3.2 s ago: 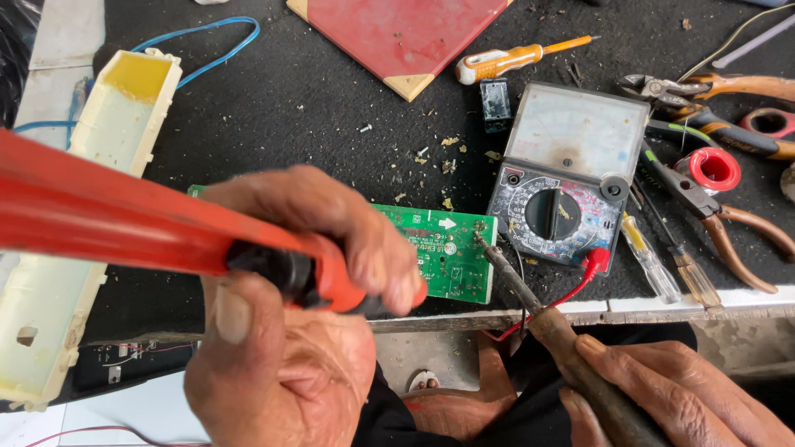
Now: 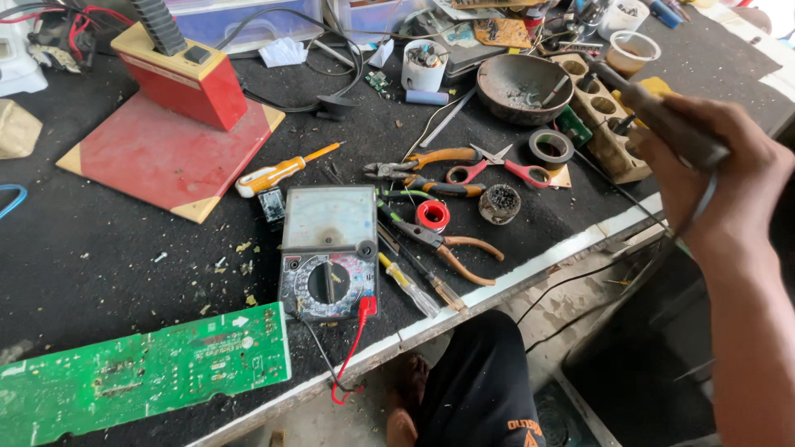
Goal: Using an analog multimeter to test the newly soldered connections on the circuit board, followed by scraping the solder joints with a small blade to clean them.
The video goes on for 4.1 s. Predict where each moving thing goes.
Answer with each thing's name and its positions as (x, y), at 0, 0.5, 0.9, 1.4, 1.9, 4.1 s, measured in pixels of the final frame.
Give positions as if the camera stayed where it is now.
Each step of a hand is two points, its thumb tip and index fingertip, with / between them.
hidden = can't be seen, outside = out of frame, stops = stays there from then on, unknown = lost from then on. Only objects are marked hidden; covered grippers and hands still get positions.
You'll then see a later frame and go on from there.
green circuit board: (130, 375) (130, 375) (130, 375) (110, 385) (114, 405) (60, 420)
red desoldering pump: hidden (117, 253) (83, 266) stops
soldering iron: (658, 118) (557, 107) (537, 107) hidden hidden hidden
long screwdriver with amber handle: (429, 277) (429, 277) (429, 277) (429, 277) (429, 277) (461, 267)
right hand: (639, 131)/(673, 101) (552, 123)/(563, 87) unknown

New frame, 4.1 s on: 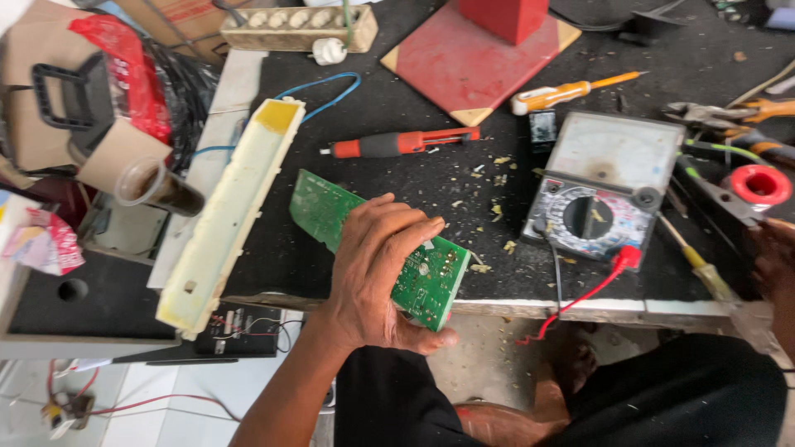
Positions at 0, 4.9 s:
left hand: (450, 344)/(438, 226) (477, 354)/(471, 262)

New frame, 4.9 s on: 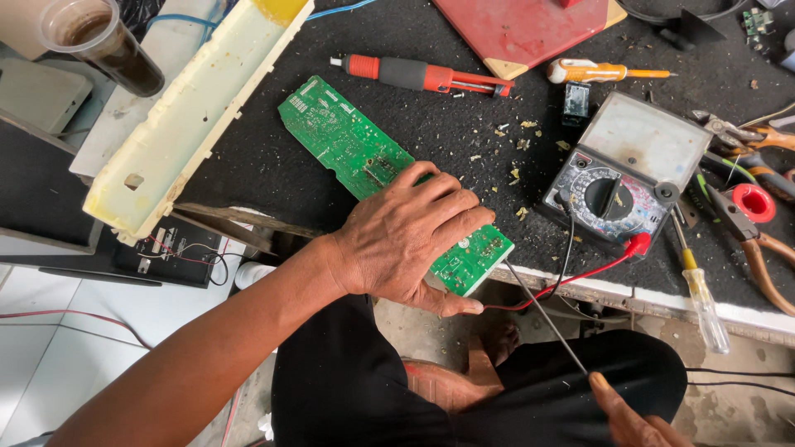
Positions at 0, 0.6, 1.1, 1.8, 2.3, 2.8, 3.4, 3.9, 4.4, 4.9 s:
long screwdriver with amber handle: hidden hidden (560, 346) (587, 330) (547, 335) (586, 332) (549, 335) (548, 364) (542, 373) (596, 372)

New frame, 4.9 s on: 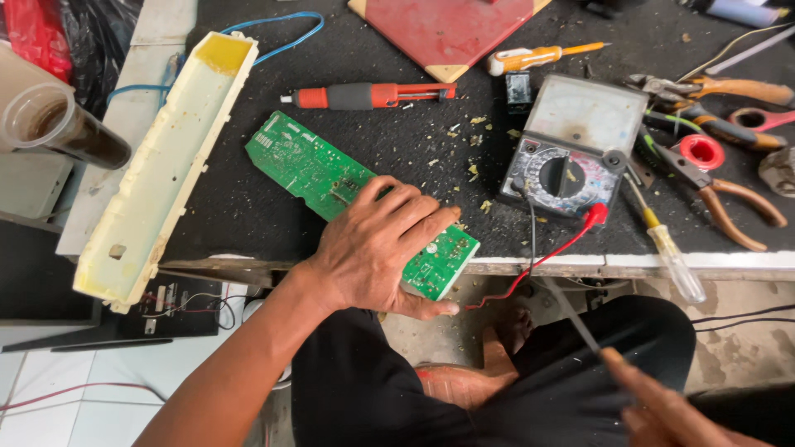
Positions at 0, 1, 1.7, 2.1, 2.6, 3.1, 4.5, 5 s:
green circuit board: (356, 201) (368, 162) (353, 198) (346, 189) (334, 189) (323, 191) (342, 187) (343, 186)
long screwdriver with amber handle: (594, 345) (677, 122) stops
screwdriver with clear yellow handle: (660, 236) (652, 228) (696, 272) (530, 342) (469, 302) (452, 291) (462, 287) (461, 287)
left hand: (458, 312)/(455, 213) (522, 132)/(410, 205) (478, 231)/(400, 222) (452, 202)/(440, 169) (425, 241)/(430, 199) (413, 239)/(423, 204) (421, 256)/(438, 201) (425, 256)/(436, 203)
right hand: (630, 433)/(609, 359) (641, 218)/(644, 208) (693, 268)/(679, 247) (521, 350)/(509, 314) (472, 307)/(452, 274) (483, 307)/(447, 276) (482, 303)/(455, 271) (470, 304)/(454, 274)

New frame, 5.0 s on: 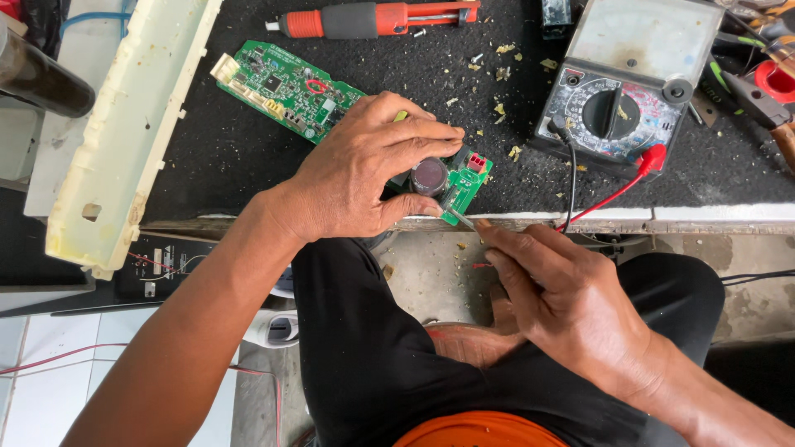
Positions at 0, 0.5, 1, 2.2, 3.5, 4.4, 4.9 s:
left hand: (445, 208)/(459, 143) (439, 216)/(459, 141) (429, 210)/(458, 147) (439, 214)/(465, 143) stops
right hand: (498, 261)/(479, 228) (495, 261)/(477, 221) (490, 259)/(474, 227) (490, 244)/(470, 224) (485, 260)/(470, 227) (476, 262)/(465, 229) (479, 255)/(464, 231)

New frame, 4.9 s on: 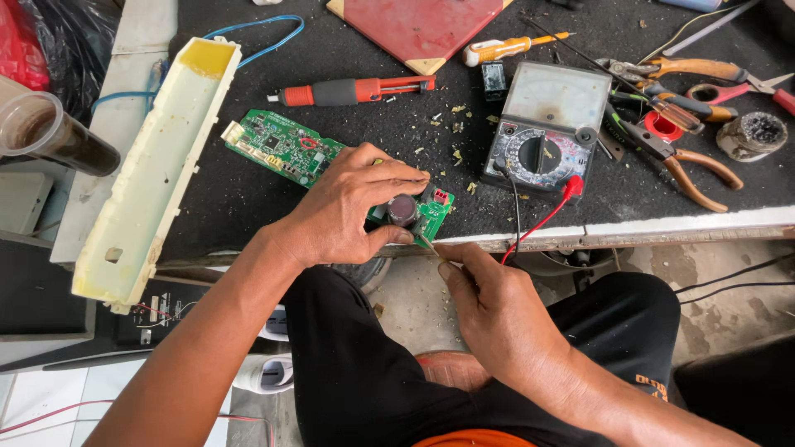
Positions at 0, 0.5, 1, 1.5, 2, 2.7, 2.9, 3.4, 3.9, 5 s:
screwdriver with clear yellow handle: (453, 267) (451, 265) (457, 261) (460, 262) (453, 264) (458, 264) (459, 260) (480, 274) (460, 267) (457, 273)
right hand: (447, 271)/(434, 253) (448, 275)/(438, 252) (453, 268)/(436, 250) (465, 283)/(455, 254) (454, 278)/(447, 245) (460, 276)/(448, 244) (462, 274)/(452, 241) (469, 276)/(455, 251) (455, 273)/(445, 246) (448, 275)/(435, 260)

